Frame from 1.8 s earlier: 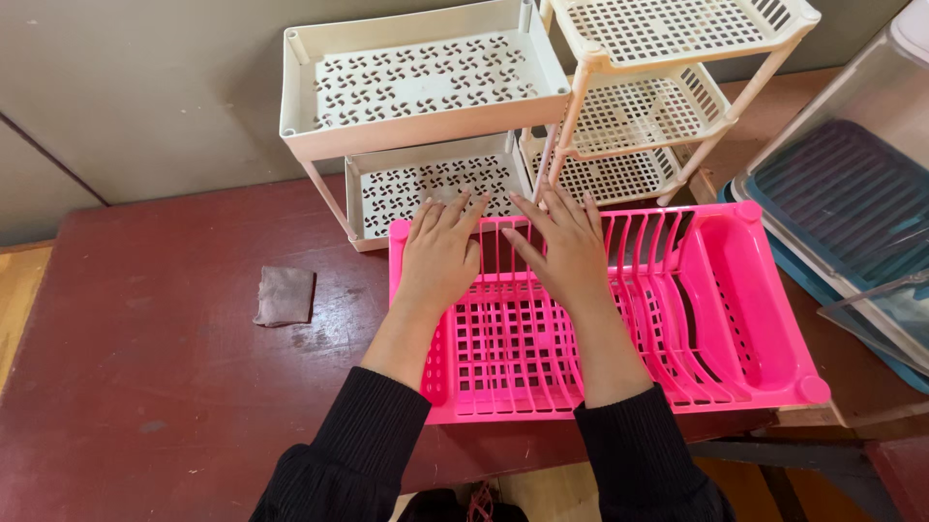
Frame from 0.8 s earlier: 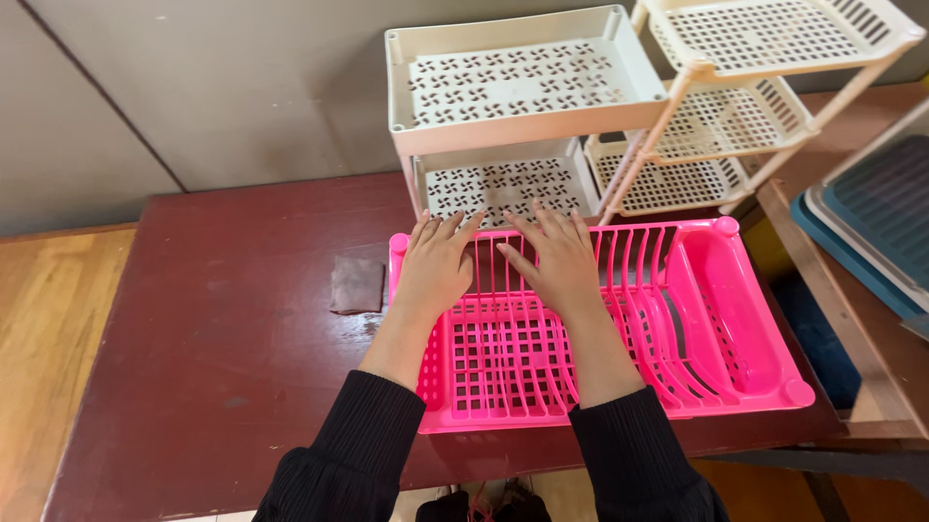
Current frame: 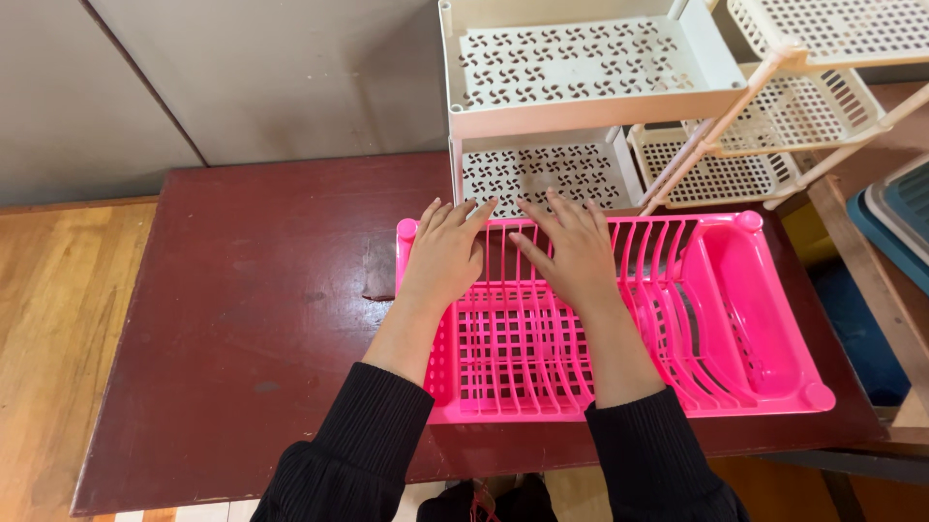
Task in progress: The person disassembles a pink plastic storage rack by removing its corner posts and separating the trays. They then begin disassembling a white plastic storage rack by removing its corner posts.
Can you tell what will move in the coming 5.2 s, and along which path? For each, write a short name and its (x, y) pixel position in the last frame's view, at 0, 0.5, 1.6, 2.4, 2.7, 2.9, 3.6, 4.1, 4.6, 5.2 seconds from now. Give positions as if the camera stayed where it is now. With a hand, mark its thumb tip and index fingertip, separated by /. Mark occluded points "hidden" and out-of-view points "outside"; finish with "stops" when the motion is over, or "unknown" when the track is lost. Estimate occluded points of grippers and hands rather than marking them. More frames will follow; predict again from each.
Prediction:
pink plastic two-tier rack: (610, 318) (609, 320) (612, 363) (568, 360) (559, 332) (561, 324) (565, 325) (564, 325) (562, 330) (570, 323)
small round pink corner cap: (749, 222) (749, 222) (749, 222) (719, 237) (698, 224) (701, 226) (713, 234) (722, 245) (737, 238) (747, 229)
small round pink corner cap: (406, 228) (406, 228) hidden (358, 251) (362, 237) (375, 229) (388, 230) (393, 231) (406, 222) (406, 222)
left hand: (473, 240)/(491, 197) (478, 240)/(489, 203) (417, 248)/(409, 265) (397, 257)/(369, 256) (397, 239)/(372, 244) (403, 229)/(375, 234) (411, 225)/(384, 226) (409, 228)/(387, 230) (462, 249)/(457, 203) (577, 253)/(570, 217)
right hand: (514, 239)/(523, 201) (527, 229)/(544, 190) (628, 246)/(692, 235) (744, 262)/(775, 247) (724, 239)/(745, 228) (718, 231)/(731, 225) (721, 228)/(741, 208) (725, 242)/(737, 232) (727, 240)/(755, 232) (732, 237)/(769, 214)

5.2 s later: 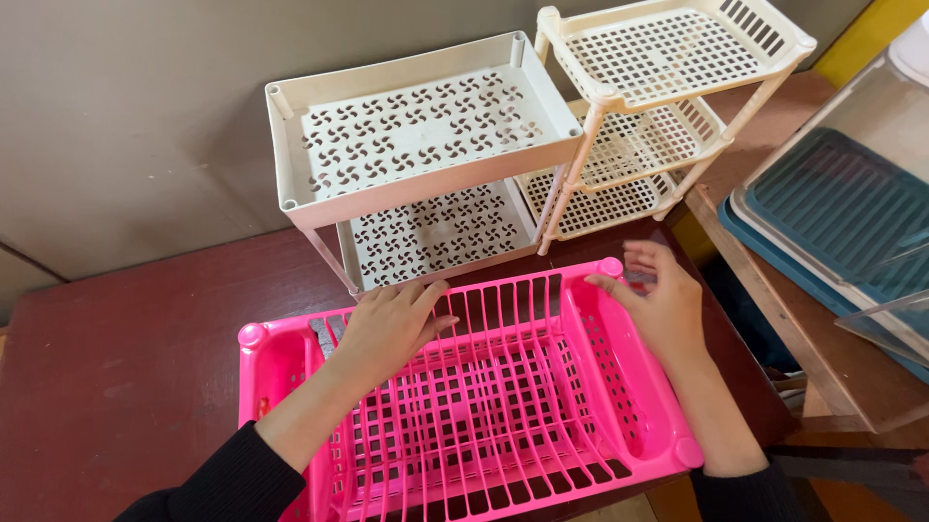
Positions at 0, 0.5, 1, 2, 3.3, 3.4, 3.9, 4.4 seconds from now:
small round pink corner cap: (611, 267) (614, 269) (612, 270) (612, 268) (583, 309) (585, 307) (586, 308) hidden
left hand: (452, 322)/(440, 285) (454, 323)/(443, 288) (452, 322)/(441, 288) (451, 321)/(439, 289) (450, 322)/(441, 288) (447, 322)/(440, 288) (440, 316)/(434, 288) (409, 294)/(399, 300)
right hand: (598, 278)/(629, 248) (605, 279)/(613, 260) (604, 281)/(616, 257) (604, 277)/(618, 258) (571, 323)/(570, 302) (574, 322)/(572, 302) (585, 324)/(583, 296) (583, 326)/(583, 296)

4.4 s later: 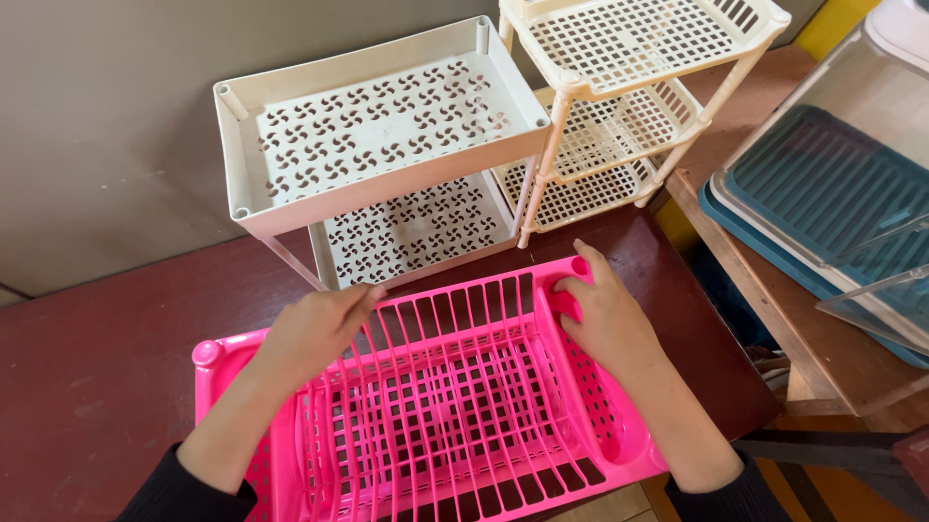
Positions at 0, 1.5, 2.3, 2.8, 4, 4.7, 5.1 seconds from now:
pink plastic two-tier rack: (424, 403) (410, 401) (395, 399) (405, 407) (396, 403) (398, 409) (411, 421)
small round pink corner cap: hidden hidden hidden hidden (660, 451) (685, 392) (588, 379)
left hand: (377, 299)/(369, 304) (440, 358)/(448, 301) (544, 438)/(522, 358) (538, 437)/(516, 356) (539, 440)/(514, 353) (593, 395)/(594, 389) (579, 330)/(579, 316)
right hand: (560, 321)/(559, 291) (611, 397)/(674, 429) (621, 399)/(646, 440) (619, 445)/(668, 436) (651, 471)/(649, 426) (683, 413)/(669, 369) (588, 393)/(580, 353)

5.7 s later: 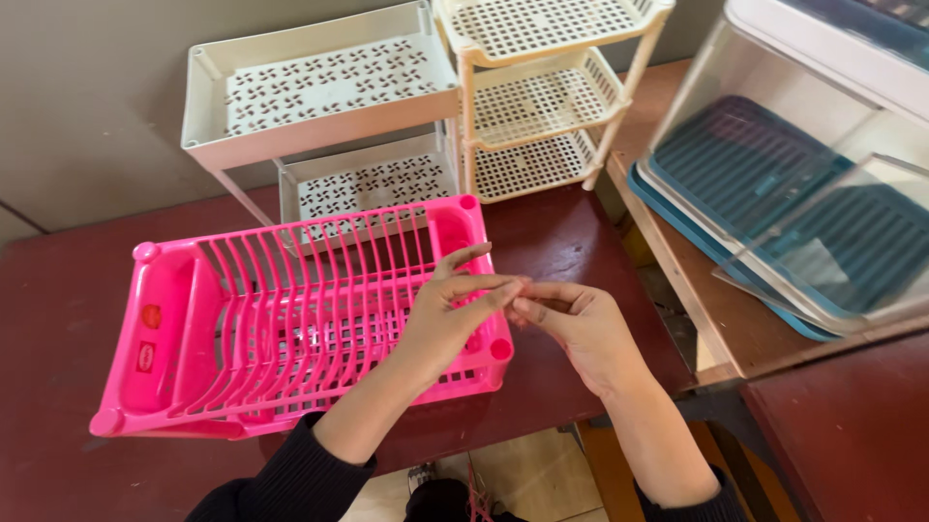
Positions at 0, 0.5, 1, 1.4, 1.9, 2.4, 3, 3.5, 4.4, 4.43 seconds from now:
pink plastic two-tier rack: (308, 316) (308, 316) (307, 319) (312, 306) (423, 287) (439, 287) (441, 286) (432, 286) stops
small round pink corner cap: (145, 252) (145, 252) (145, 252) (145, 252) (207, 232) (262, 214) (266, 214) (261, 213) hidden hidden
left hand: (509, 292)/(518, 273) (476, 319)/(478, 284) (477, 363)/(462, 323) (468, 375)/(475, 329) (253, 242)/(252, 202) (271, 224)/(249, 216) (280, 217)/(257, 225) (274, 224)/(255, 213) (245, 402)/(248, 353) (247, 401)/(245, 357)
right hand: (524, 303)/(513, 286) (646, 319)/(663, 261) (567, 279)/(567, 274) (475, 270)/(485, 241) (589, 269)/(608, 237) (438, 242)/(450, 198) (415, 264)/(423, 229) stops

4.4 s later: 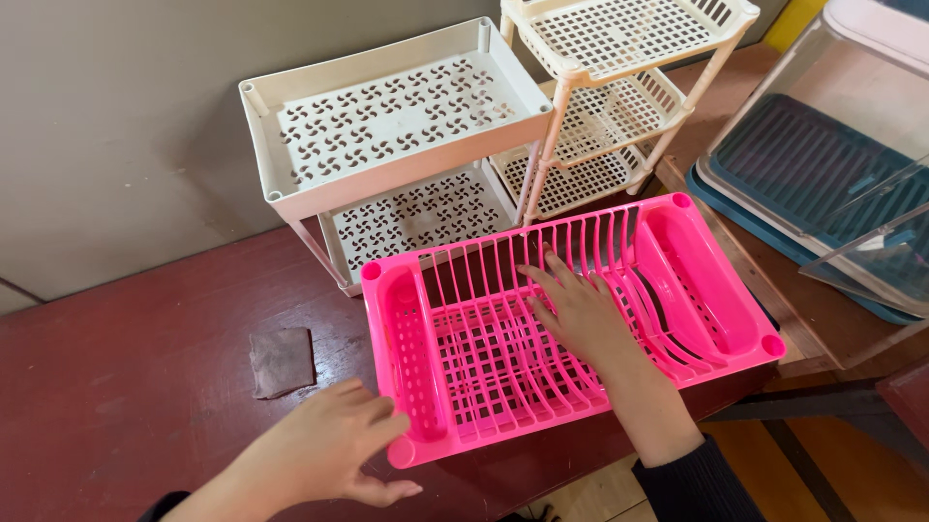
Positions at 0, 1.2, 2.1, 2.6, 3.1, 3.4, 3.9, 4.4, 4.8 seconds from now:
pink plastic two-tier rack: (562, 323) (565, 327) (569, 319) (571, 326) (573, 332) (550, 325) (540, 326) (543, 315) (551, 327)
left hand: (410, 479)/(393, 430) (395, 320)/(365, 265) (411, 416)/(423, 420) (352, 374)/(383, 357) (471, 420)/(459, 374) (608, 443)/(639, 392) (648, 376)/(659, 345) (652, 379)/(660, 365) (623, 399)/(639, 383)
right hand: (532, 304)/(529, 266) (531, 296)/(531, 270) (559, 402)/(523, 372) (562, 405)/(527, 371) (645, 388)/(768, 376) (702, 384)/(721, 349) (683, 370)/(686, 352) (672, 355)/(674, 356) (684, 437)/(663, 391)

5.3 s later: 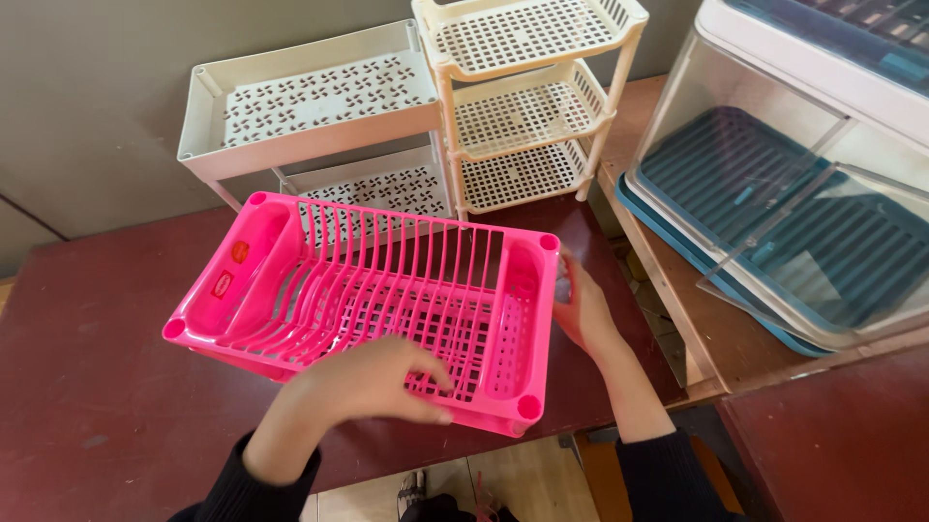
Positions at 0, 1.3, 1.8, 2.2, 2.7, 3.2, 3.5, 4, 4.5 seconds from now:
left hand: (441, 412)/(447, 383) (512, 253)/(510, 245) (511, 254)/(502, 251) (510, 260)/(499, 256) (523, 277)/(525, 224) (531, 443)/(539, 390) (523, 429)/(536, 387) (504, 428)/(526, 369) (133, 348)/(166, 331)
right hand: (536, 295)/(561, 250) (538, 278)/(544, 248) (541, 274)/(546, 249) (540, 273)/(547, 249) (548, 298)/(563, 265) (498, 450)/(499, 420) (497, 408)/(512, 401) (523, 424)/(527, 373) (521, 347)/(547, 324)

